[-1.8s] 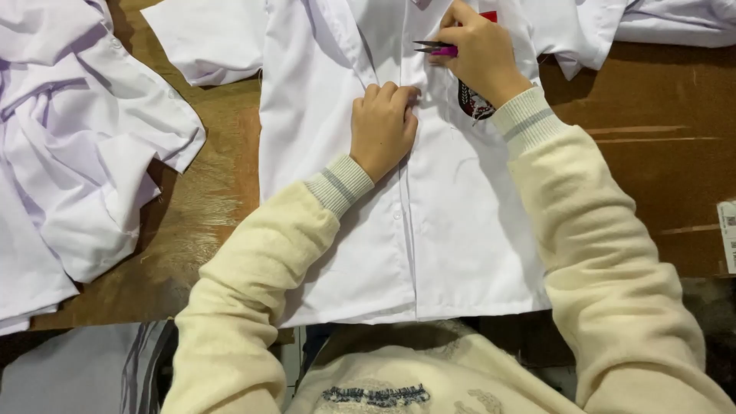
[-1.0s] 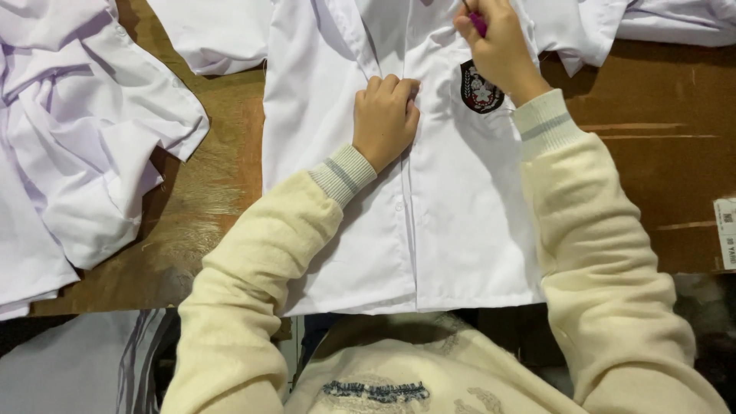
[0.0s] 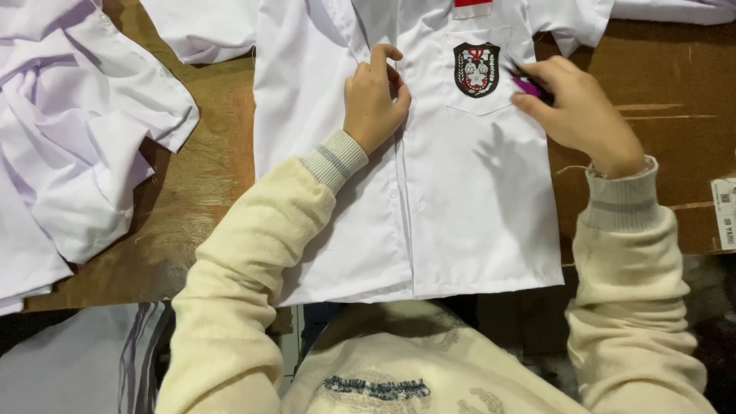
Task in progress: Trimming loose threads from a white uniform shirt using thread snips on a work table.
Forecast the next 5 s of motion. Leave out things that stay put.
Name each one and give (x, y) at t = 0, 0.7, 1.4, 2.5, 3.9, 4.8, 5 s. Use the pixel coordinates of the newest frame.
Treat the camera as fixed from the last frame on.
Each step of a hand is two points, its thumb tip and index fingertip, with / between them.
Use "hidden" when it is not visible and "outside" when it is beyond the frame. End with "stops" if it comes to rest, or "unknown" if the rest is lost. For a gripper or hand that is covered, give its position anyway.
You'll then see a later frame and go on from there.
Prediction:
black and magenta thread snips: (528, 84) (440, 73) (428, 76) (432, 72) (433, 131) (435, 123) (433, 115)
left hand: (400, 88)/(399, 62) (399, 84)/(386, 54) (400, 84)/(386, 55) (398, 80)/(391, 60) (412, 92)/(410, 95) (406, 92)/(408, 95) (401, 86)/(405, 86)
right hand: (513, 97)/(517, 74) (431, 81)/(433, 66) (421, 82)/(421, 67) (421, 75)/(422, 66) (426, 141)/(423, 125) (427, 128)/(421, 126) (435, 121)/(430, 123)

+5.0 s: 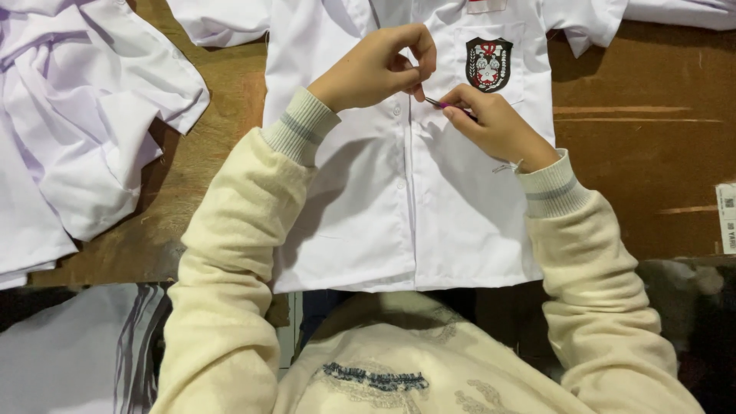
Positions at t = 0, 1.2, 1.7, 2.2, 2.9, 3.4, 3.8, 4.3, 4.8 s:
black and magenta thread snips: (446, 106) (447, 109) (450, 109) (451, 114) (447, 127) (442, 127) (448, 122) stops
left hand: (418, 73)/(422, 72) (343, 266)/(350, 269) (412, 135)/(415, 129) (414, 136)/(410, 135) (410, 138)/(415, 134) (413, 129)/(425, 133) (416, 134)/(417, 139) (425, 145)/(426, 138) (422, 141)/(421, 128)
right hand: (448, 111)/(442, 113) (444, 112)/(438, 107) (442, 112)/(440, 107) (445, 120)/(442, 106) (442, 144)/(438, 120) (440, 142)/(438, 119) (445, 134)/(443, 113) stops

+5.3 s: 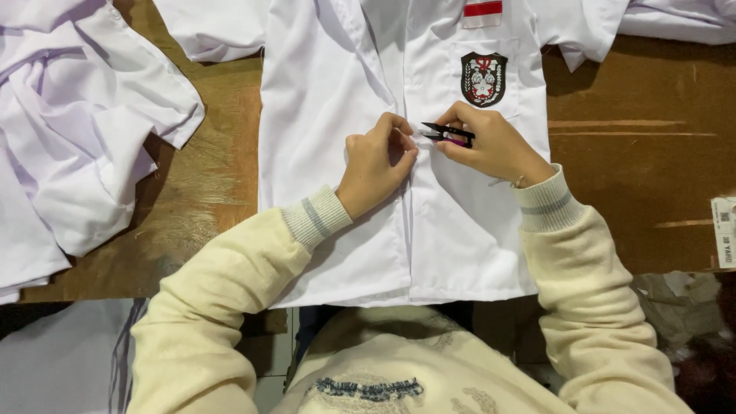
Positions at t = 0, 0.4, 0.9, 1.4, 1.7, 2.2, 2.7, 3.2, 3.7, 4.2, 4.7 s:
black and magenta thread snips: (451, 135) (446, 141) (438, 141) (438, 142) (440, 140) (487, 143) (454, 210) (442, 208) (440, 208) (441, 209) (455, 203)
left hand: (412, 154)/(409, 134) (410, 154)/(400, 125) (413, 155)/(403, 128) (413, 155)/(403, 130) (413, 155)/(406, 132) (419, 155)/(426, 168) (427, 173)/(442, 174) (431, 170)/(445, 172) (430, 169)/(445, 170) (429, 170)/(442, 172) (259, 333)/(260, 327)
right hand: (440, 146)/(438, 123) (439, 154)/(437, 132) (434, 153)/(432, 133) (434, 151)/(431, 136) (435, 148)/(433, 135) (478, 152)/(476, 135) (446, 220)/(445, 203) (433, 219)/(436, 203) (430, 216)/(434, 203) (431, 214)/(435, 207) (442, 209)/(446, 197)

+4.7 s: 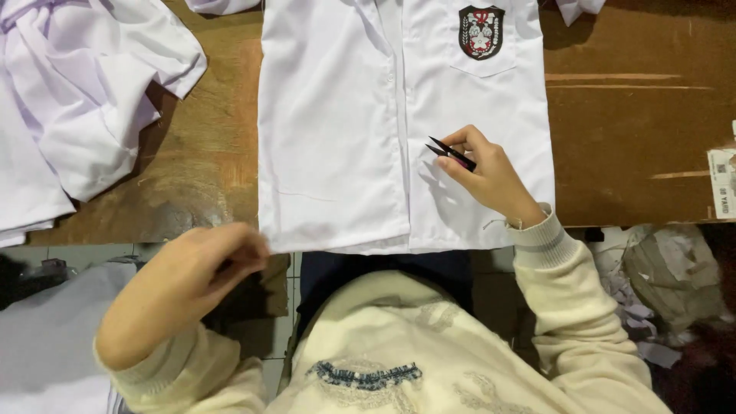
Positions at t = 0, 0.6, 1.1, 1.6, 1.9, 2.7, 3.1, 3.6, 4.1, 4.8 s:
black and magenta thread snips: (453, 154) (459, 156) (455, 153) (456, 152) (463, 132) outside outside outside outside outside
left hand: (258, 268)/(259, 262) (183, 241)/(167, 242) (232, 174)/(180, 100) (303, 150)/(266, 71) (384, 170)/(376, 75) (457, 16)/outside outside (458, 15)/(462, 12) (483, 7)/(480, 5) outside
right hand: (440, 159)/(444, 149) (446, 161)/(450, 150) (441, 158)/(445, 149) (442, 156)/(444, 147) (461, 136)/(458, 131) (483, 6)/outside outside outside outside outside

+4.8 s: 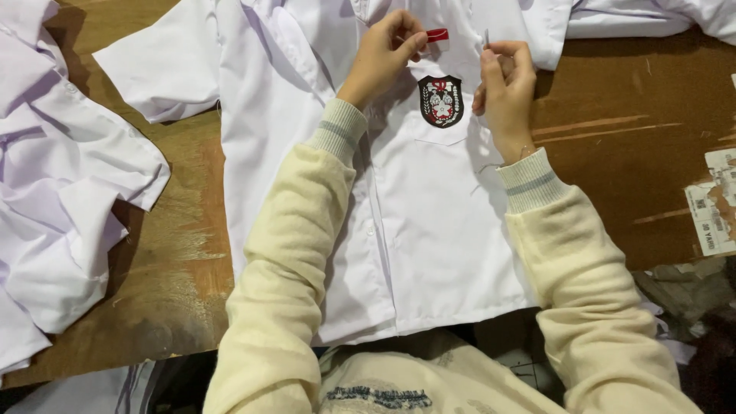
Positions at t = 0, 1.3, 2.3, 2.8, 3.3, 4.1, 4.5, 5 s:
black and magenta thread snips: (486, 52) (426, 78) (435, 56) (431, 61) (435, 60) (431, 64) (436, 57) (438, 60)
left hand: (426, 37)/(419, 40) (420, 32)/(414, 28) (404, 23)/(412, 26) (256, 340)/(255, 346) (180, 384)/(178, 367) (385, 156)/(376, 149) (418, 125)/(400, 115) (407, 114)/(398, 112)
right hand: (486, 51)/(487, 52) (415, 78)/(426, 80) (433, 63)/(439, 59) (428, 68)/(434, 65) (432, 67)/(438, 65) (427, 69)/(433, 68) (434, 67)/(440, 61) (434, 67)/(441, 60)

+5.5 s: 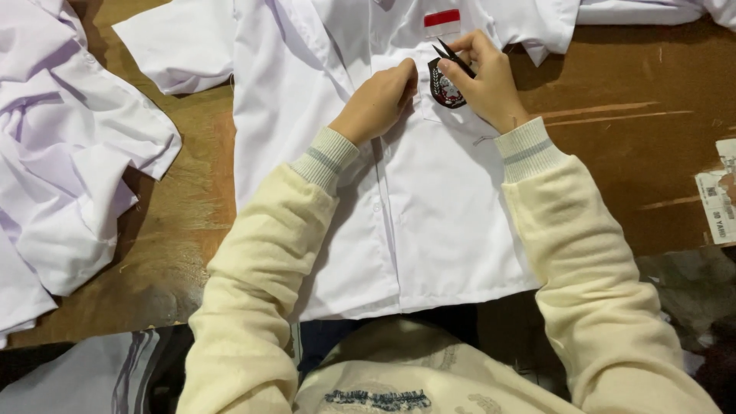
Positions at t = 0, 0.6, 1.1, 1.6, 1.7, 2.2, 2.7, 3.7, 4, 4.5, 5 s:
black and magenta thread snips: (454, 59) (449, 97) (441, 99) (440, 100) (440, 100) (447, 77) (474, 57) (492, 47) (494, 45) (521, 36) (539, 30)
left hand: (402, 91)/(406, 93) (407, 89)/(412, 83) (407, 91)/(411, 85) (408, 91)/(410, 86) (408, 91)/(411, 87) (399, 78)/(402, 76) (271, 276)/(294, 279) (158, 342)/(162, 351) (158, 293)/(150, 293) (415, 145)/(436, 115) (452, 95)/(449, 56)
right hand: (442, 62)/(449, 53) (439, 106)/(445, 94) (430, 111)/(438, 98) (431, 110)/(437, 100) (431, 110)/(435, 99) (441, 85)/(446, 76) (472, 54)/(471, 56) (489, 32)/(486, 36) (489, 33)/(486, 35) (537, 11)/(506, 23) (507, 26)/(537, 6)

